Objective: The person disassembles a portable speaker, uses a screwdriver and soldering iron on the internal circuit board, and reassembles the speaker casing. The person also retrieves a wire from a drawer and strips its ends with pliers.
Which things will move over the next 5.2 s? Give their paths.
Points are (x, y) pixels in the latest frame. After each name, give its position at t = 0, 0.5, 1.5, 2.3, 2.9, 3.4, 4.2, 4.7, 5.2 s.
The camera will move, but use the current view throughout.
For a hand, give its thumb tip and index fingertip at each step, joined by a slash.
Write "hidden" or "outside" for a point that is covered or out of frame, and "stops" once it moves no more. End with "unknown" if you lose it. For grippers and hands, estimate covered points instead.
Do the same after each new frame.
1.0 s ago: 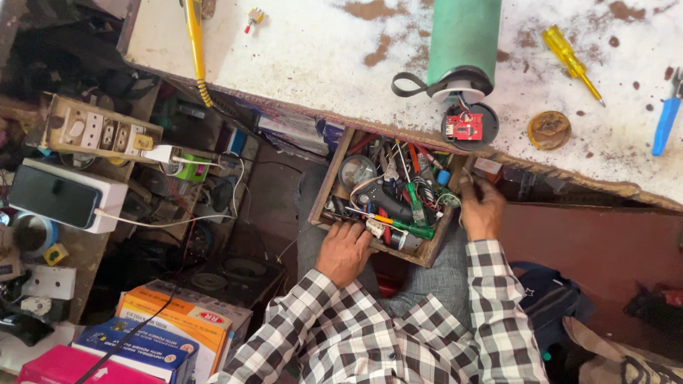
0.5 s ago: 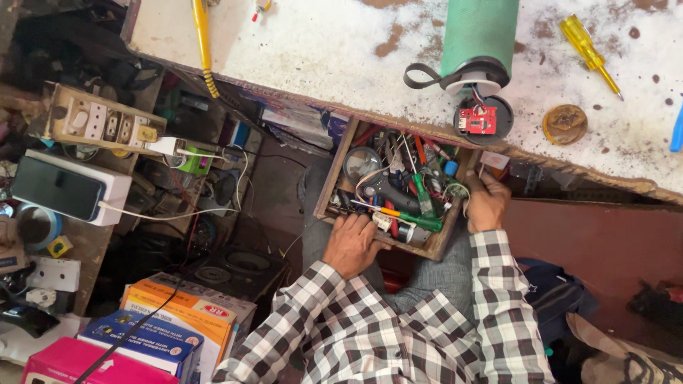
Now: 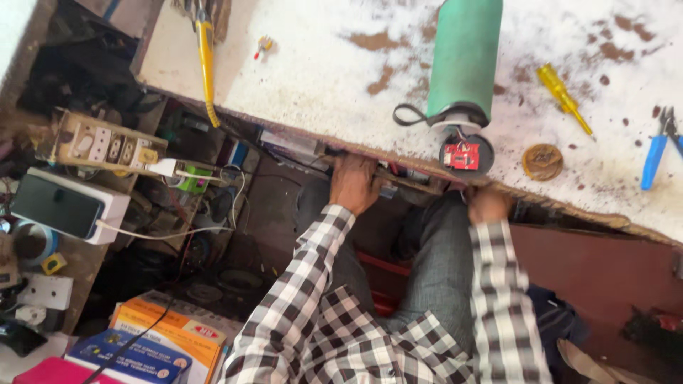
wooden drawer of tools: (386, 174) hidden hidden (385, 154) stops
thin white wire: (457, 212) (463, 210) (433, 240) (445, 226) (403, 287) (359, 233) (346, 217) stops
blue-handled cutting pliers: (664, 145) (664, 145) (664, 145) (626, 230) (453, 235) (431, 248) (418, 272) stops
left hand: (384, 179)/(375, 167) (406, 213)/(403, 206) (429, 251)/(426, 249) (430, 232)/(435, 228) (409, 245)/(406, 231) (399, 241)/(404, 233) (389, 238)/(393, 245) stops
right hand: (481, 169)/(473, 173) (452, 224)/(443, 219) (443, 245)/(442, 238) (645, 227)/(609, 215) (430, 241)/(442, 228) (414, 243)/(425, 235) (400, 278)/(407, 259) stops

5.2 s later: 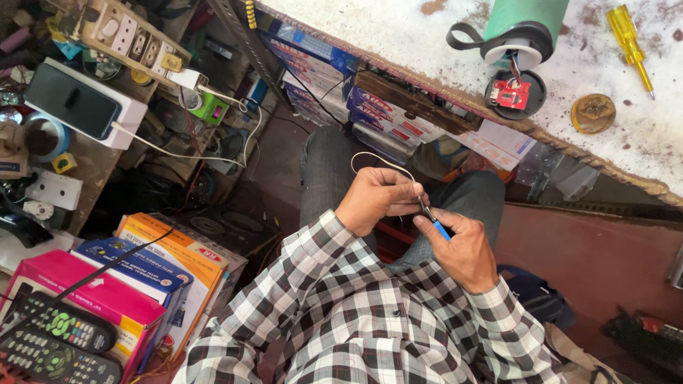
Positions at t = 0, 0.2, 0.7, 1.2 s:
thin white wire: (374, 155) (375, 156) (375, 159) (368, 178)
blue-handled cutting pliers: (435, 222) (436, 222) (436, 224) (459, 196)
right hand: (417, 221)/(425, 208) (418, 222)/(424, 208) (418, 224)/(426, 210) (427, 186)/(438, 186)

